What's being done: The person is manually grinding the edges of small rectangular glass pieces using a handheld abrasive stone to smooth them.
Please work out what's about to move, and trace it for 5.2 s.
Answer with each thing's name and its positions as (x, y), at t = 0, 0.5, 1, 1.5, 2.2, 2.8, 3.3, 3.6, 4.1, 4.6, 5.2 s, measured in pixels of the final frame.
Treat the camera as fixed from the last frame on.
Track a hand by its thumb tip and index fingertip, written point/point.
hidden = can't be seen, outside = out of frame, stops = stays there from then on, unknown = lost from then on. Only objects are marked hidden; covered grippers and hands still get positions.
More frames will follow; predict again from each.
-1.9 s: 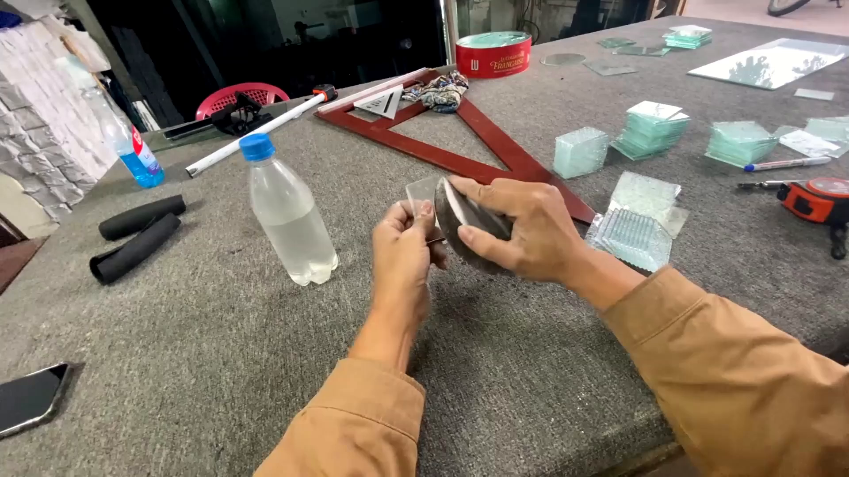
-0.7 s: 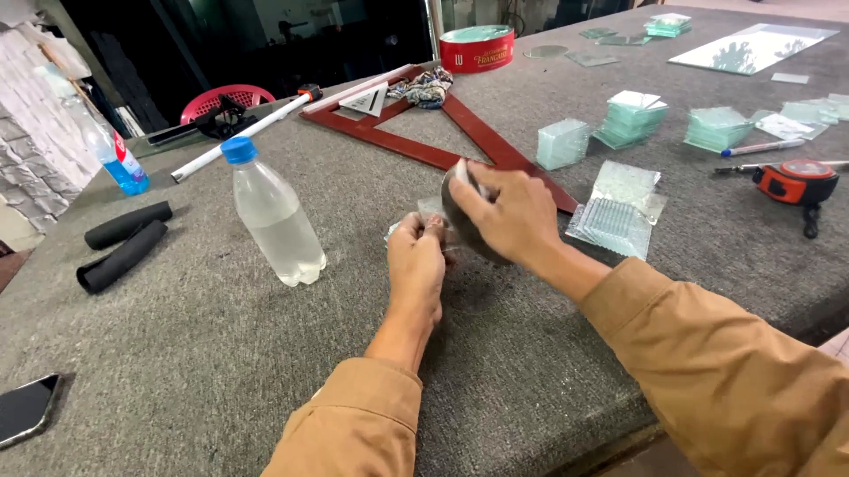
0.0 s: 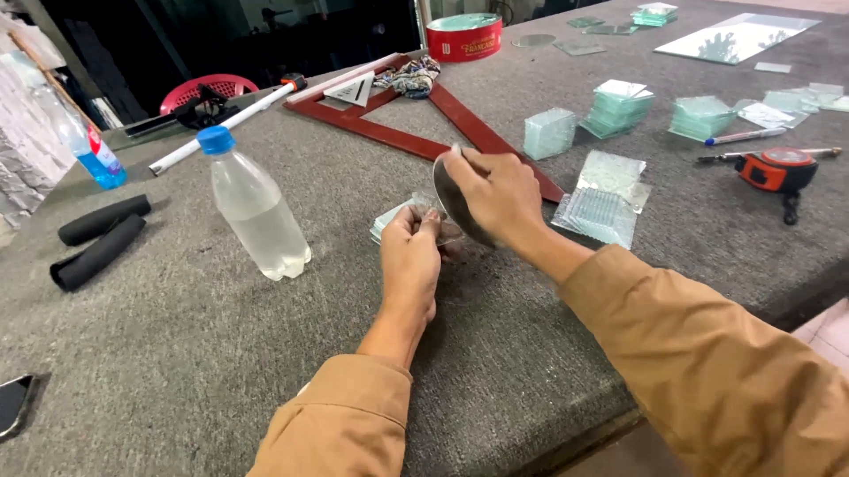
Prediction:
gray half-round abrasive stone: (458, 199) (460, 205) (457, 216) (461, 211) (469, 183) (470, 164) (495, 151) (474, 166) (426, 214) (430, 231) (444, 191)
small clear glass rectangle: (432, 217) (438, 218) (432, 220) (431, 216) (446, 220) (454, 221) (454, 226) (423, 210) hidden hidden (435, 238)
left hand: (434, 213)/(447, 217) (432, 212)/(448, 219) (429, 210)/(449, 220) (425, 211)/(444, 218) (437, 213)/(453, 219) (457, 228)/(460, 226) (456, 229)/(460, 216) (415, 205)/(425, 182) (415, 210)/(444, 208) (423, 217)/(444, 202) (426, 228)/(452, 225)
right hand: (436, 151)/(448, 154) (440, 157)/(454, 157) (435, 174)/(456, 167) (441, 165)/(458, 165) (467, 137)/(472, 141) (452, 123)/(472, 112) (488, 103)/(500, 105) (472, 140)/(466, 111) (421, 210)/(411, 168) (418, 225)/(398, 181) (435, 178)/(428, 151)

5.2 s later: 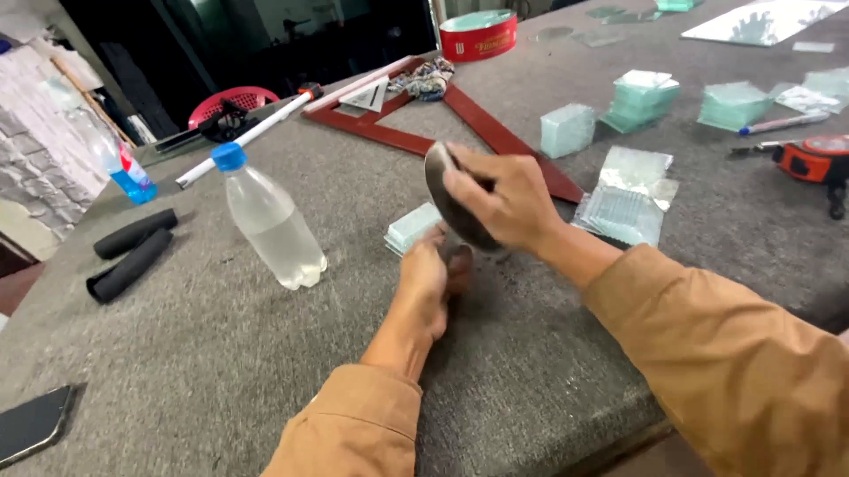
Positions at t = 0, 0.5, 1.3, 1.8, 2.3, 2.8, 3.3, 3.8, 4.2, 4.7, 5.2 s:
gray half-round abrasive stone: (454, 199) (464, 193) (495, 182) (466, 183) (472, 178) (456, 188) (455, 193) (448, 206) (448, 200) (467, 201) (492, 173)
small clear glass rectangle: (448, 245) (442, 237) (428, 220) (424, 251) (442, 261) (452, 246) (447, 245) (445, 249) (450, 248) (469, 251) (447, 236)
left hand: (439, 236)/(466, 232) (435, 228)/(465, 220) (429, 222)/(419, 223) (428, 252)/(430, 234) (446, 256)/(445, 234) (465, 254)/(464, 238) (459, 251)/(455, 233) (468, 247)/(462, 229) (468, 251)/(461, 240) (481, 258)/(470, 248) (431, 220)/(459, 214)
right hand: (443, 187)/(436, 159) (457, 182)/(457, 168) (509, 132)/(496, 150) (470, 158)/(471, 136) (471, 155)/(468, 139) (447, 163)/(461, 143) (442, 170)/(461, 143) (429, 201)/(443, 161) (433, 183)/(448, 151) (452, 179)/(466, 155) (484, 131)/(492, 114)

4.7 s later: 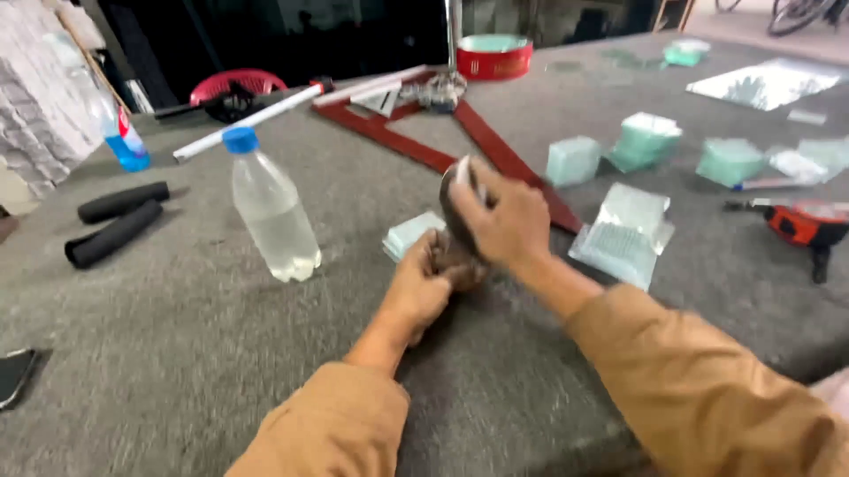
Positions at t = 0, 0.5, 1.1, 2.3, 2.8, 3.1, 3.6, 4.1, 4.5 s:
gray half-round abrasive stone: (462, 209) (490, 185) (482, 184) (466, 211) (457, 212) (451, 231) (447, 227) (455, 208) (449, 211)
small clear glass rectangle: (458, 258) (438, 242) (455, 249) (438, 257) (440, 255) (435, 260) (435, 260) (441, 252) (438, 249)
left hand: (469, 267)/(458, 255) (424, 224)/(451, 221) (449, 232)/(474, 229) (450, 246)/(451, 235) (451, 255)/(460, 239) (455, 257)/(465, 238) (450, 259)/(461, 238) (451, 258)/(460, 238) (441, 257)/(448, 236)
right hand: (451, 187)/(466, 164) (489, 144)/(497, 127) (471, 152)/(495, 129) (450, 184)/(467, 157) (434, 184)/(459, 171) (433, 204)/(457, 180) (425, 201)/(448, 183) (435, 175)/(459, 165) (434, 181)/(453, 169)

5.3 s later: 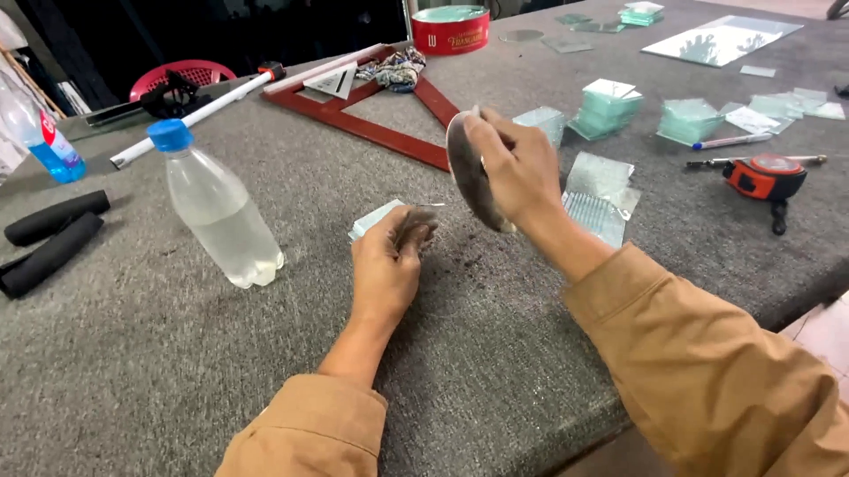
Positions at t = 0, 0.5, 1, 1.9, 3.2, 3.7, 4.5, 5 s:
gray half-round abrasive stone: (472, 172) (447, 196) (447, 215) (467, 167) (713, 162) outside outside outside
clear water bottle with blue cap: (218, 211) (218, 211) (218, 211) (218, 211) hidden hidden outside (747, 474)
small clear glass rectangle: (417, 223) (413, 227) (411, 232) (359, 179) hidden hidden hidden hidden
left hand: (423, 226)/(437, 214) (420, 229)/(434, 221) (398, 236)/(412, 239) (362, 180)/(364, 181) unknown
right hand: (469, 123)/(466, 126) (427, 155)/(431, 141) (417, 189)/(429, 161) (460, 115)/(463, 114) (698, 146)/(774, 118) outside outside outside

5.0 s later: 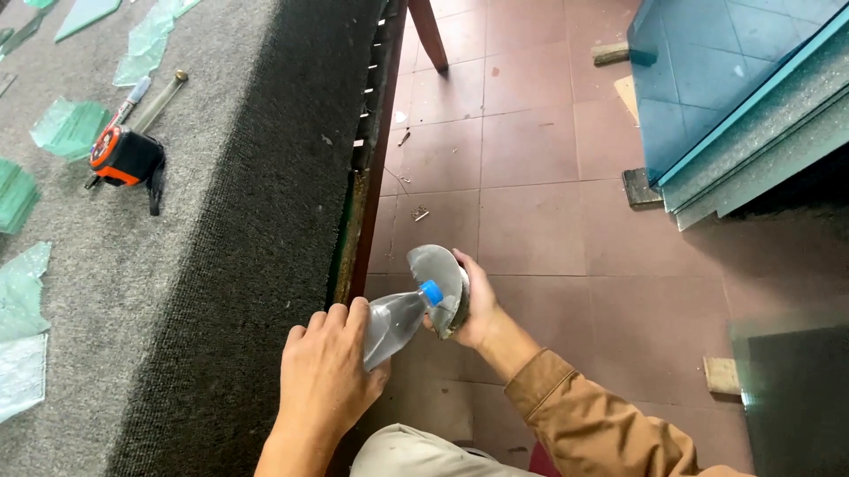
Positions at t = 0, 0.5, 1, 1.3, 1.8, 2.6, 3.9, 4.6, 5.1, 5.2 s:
gray half-round abrasive stone: (442, 285) (439, 294) (459, 272) (378, 255) (82, 244) (70, 266) outside outside outside outside
clear water bottle with blue cap: (382, 329) (364, 331) outside outside outside stops
small textured glass rectangle: (19, 375) (19, 375) (19, 375) (19, 375) (19, 375) outside outside outside outside outside
left hand: (378, 363)/(360, 316) (379, 364)/(342, 320) outside outside unknown
right hand: (451, 249)/(431, 275) (449, 255)/(425, 277) (466, 243)/(432, 267) (384, 220)/(347, 238) (82, 201)/(20, 241) (57, 208)/(53, 239) outside outside outside outside

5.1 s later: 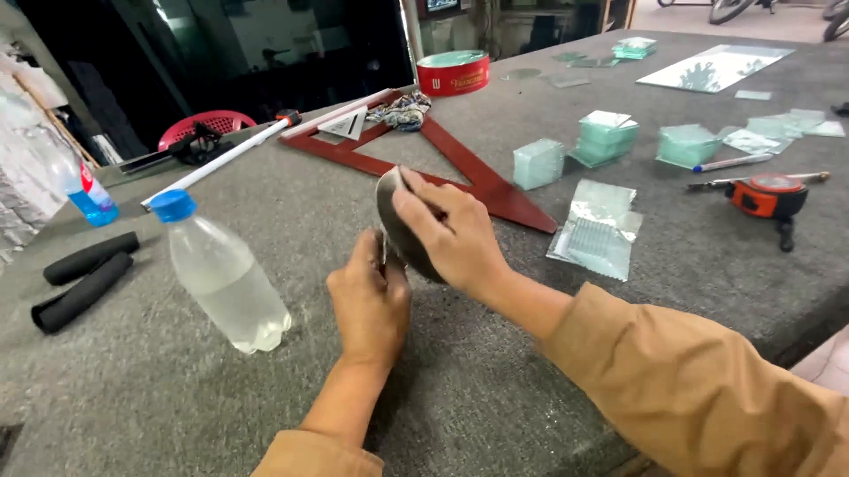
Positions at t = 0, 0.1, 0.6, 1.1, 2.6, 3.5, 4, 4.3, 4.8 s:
gray half-round abrasive stone: (405, 225) (396, 228) (399, 230) (396, 236) (417, 220) (406, 251) (414, 228) (409, 243) (416, 232)
small textured glass rectangle: (382, 252) (380, 257) (379, 255) (380, 263) (366, 253) (369, 252) (388, 255) (382, 260) (401, 274)
left hand: (388, 251)/(395, 245) (387, 254)/(392, 247) (387, 250)/(392, 246) (388, 254)/(394, 249) (375, 252)/(359, 228) (383, 252)/(387, 260) (382, 254)/(395, 260) (380, 259)/(393, 263) (393, 261)/(406, 264)
right hand: (396, 197)/(402, 173) (391, 196)/(399, 171) (397, 193)/(405, 177) (395, 201)/(398, 186) (411, 199)/(415, 163) (394, 241)/(397, 207) (393, 217)/(404, 189) (386, 232)/(400, 206) (391, 219)/(407, 195)

